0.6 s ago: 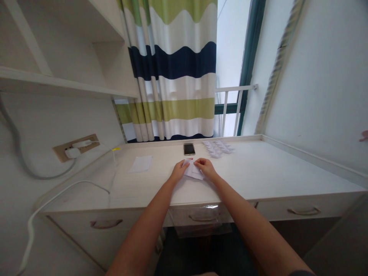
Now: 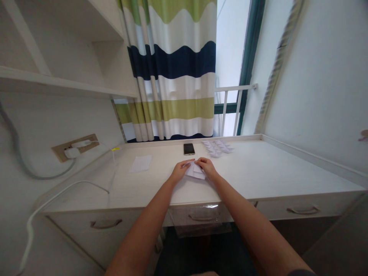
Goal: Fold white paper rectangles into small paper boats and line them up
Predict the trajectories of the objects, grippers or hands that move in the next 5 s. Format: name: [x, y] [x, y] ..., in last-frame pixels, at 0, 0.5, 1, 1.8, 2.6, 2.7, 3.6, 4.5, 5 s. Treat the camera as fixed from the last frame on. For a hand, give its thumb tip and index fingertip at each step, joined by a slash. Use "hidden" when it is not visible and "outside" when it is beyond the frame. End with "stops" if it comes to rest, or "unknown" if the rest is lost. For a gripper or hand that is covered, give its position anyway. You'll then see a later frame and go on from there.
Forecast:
left hand: [192, 164]/[194, 160] [192, 163]/[191, 163] [195, 167]/[189, 172] [196, 168]/[187, 172] [197, 169]/[190, 173] [197, 168]/[190, 173] [196, 168]/[190, 173] [194, 164]/[193, 170] [192, 162]/[193, 168]

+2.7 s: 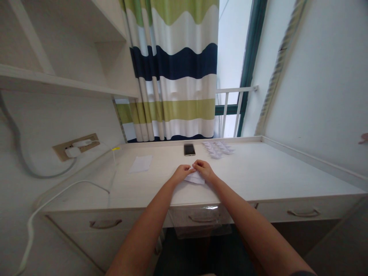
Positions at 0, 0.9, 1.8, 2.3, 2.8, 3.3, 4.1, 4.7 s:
white folded paper: [194, 176] [195, 175] [195, 171] [195, 170] [194, 174] [192, 171] [188, 163] [188, 162]
left hand: [197, 169]/[191, 174] [196, 169]/[190, 174] [194, 165]/[193, 171] [192, 162]/[193, 169] [195, 169]/[193, 169] [191, 167]/[192, 166] [185, 162]/[186, 160] [186, 163]/[186, 161]
right hand: [193, 165]/[195, 169] [193, 165]/[194, 168] [195, 162]/[196, 165] [196, 161]/[196, 164] [193, 164]/[193, 168] [192, 166]/[193, 165] [195, 162]/[193, 159] [195, 162]/[193, 157]

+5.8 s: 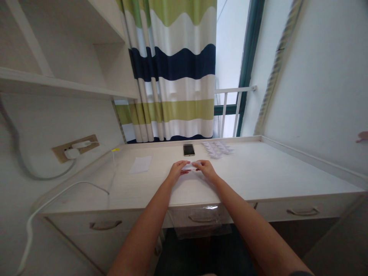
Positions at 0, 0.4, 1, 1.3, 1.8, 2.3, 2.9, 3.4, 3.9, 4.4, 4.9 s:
right hand: [193, 164]/[192, 166] [195, 161]/[195, 163] [196, 161]/[194, 160] [196, 161]/[195, 157] [194, 163]/[194, 162] [192, 167]/[194, 163] [194, 164]/[196, 161] [198, 160]/[198, 158] [198, 163]/[196, 162] [196, 162]/[195, 158] [197, 162]/[196, 158]

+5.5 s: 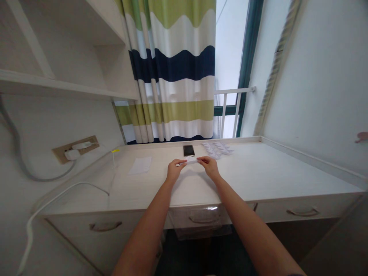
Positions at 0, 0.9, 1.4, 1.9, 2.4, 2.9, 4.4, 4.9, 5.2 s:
white folded paper: [191, 160] [191, 161] [192, 168] [192, 169] [191, 170] [191, 169] stops
left hand: [186, 163]/[187, 161] [185, 162]/[185, 162] [189, 167]/[189, 166] [189, 168]/[189, 168] [190, 167]/[190, 167] [190, 165]/[190, 166] [187, 162]/[188, 164] [192, 170]/[191, 170] [192, 169]/[189, 168]
right hand: [198, 161]/[197, 159] [198, 159]/[198, 159] [196, 162]/[195, 163] [195, 164]/[194, 166] [195, 165]/[194, 167] [194, 165]/[195, 167] [198, 161]/[198, 163] [195, 163]/[195, 161] [192, 166]/[194, 166]

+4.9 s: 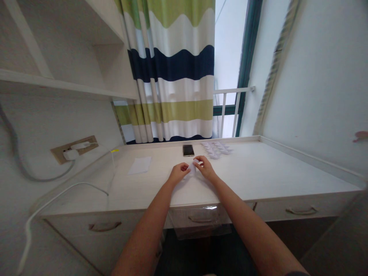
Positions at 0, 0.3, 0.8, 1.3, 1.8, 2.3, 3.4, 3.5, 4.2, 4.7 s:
left hand: [191, 170]/[190, 170] [191, 169]/[189, 168] [195, 173]/[190, 167] [195, 171]/[191, 166] [192, 169]/[189, 165] [188, 170]/[188, 165] [189, 167]/[191, 162] [189, 166]/[191, 162] [190, 166]/[190, 162] [191, 166]/[190, 166]

